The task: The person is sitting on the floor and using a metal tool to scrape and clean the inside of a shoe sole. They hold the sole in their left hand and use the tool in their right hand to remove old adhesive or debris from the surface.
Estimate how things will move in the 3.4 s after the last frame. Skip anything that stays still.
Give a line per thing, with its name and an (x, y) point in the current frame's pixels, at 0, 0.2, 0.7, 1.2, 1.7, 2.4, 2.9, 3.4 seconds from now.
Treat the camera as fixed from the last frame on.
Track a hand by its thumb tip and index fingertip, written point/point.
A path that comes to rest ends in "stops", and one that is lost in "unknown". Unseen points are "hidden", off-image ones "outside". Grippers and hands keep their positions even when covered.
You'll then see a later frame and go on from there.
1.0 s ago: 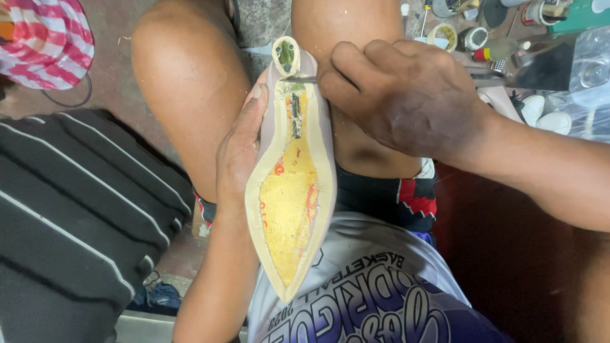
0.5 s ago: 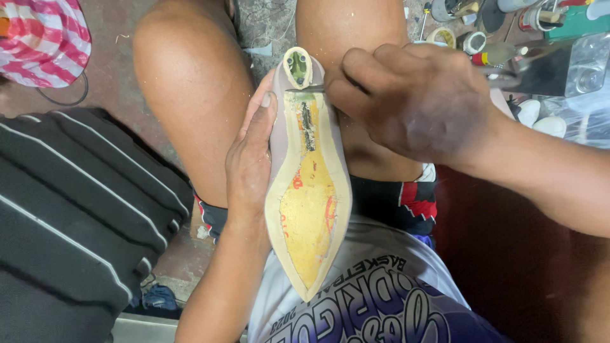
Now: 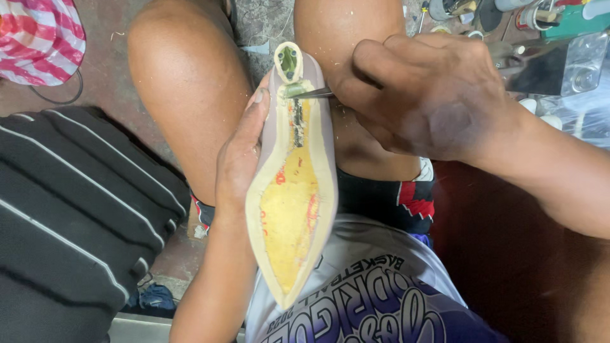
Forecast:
beige high-heeled shoe: (292, 177) (288, 177) (284, 176) (292, 171) (301, 159) (302, 147) (280, 137) (244, 90)
metal scraping knife: (322, 93) (323, 83) (317, 84) (327, 99) (332, 65) (411, 44) (368, 51) (406, 54)
left hand: (260, 101)/(281, 67) (258, 97)/(280, 65) (261, 87)/(285, 58) (259, 96)/(281, 62) (267, 96)/(271, 56) (261, 100)/(260, 51) (229, 103)/(210, 35) (188, 42)/outside
right hand: (368, 106)/(349, 82) (353, 80)/(336, 61) (345, 84)/(324, 61) (362, 88)/(347, 77) (355, 85)/(344, 60) (396, 71)/(388, 43) (357, 95)/(346, 63) (393, 82)/(378, 59)

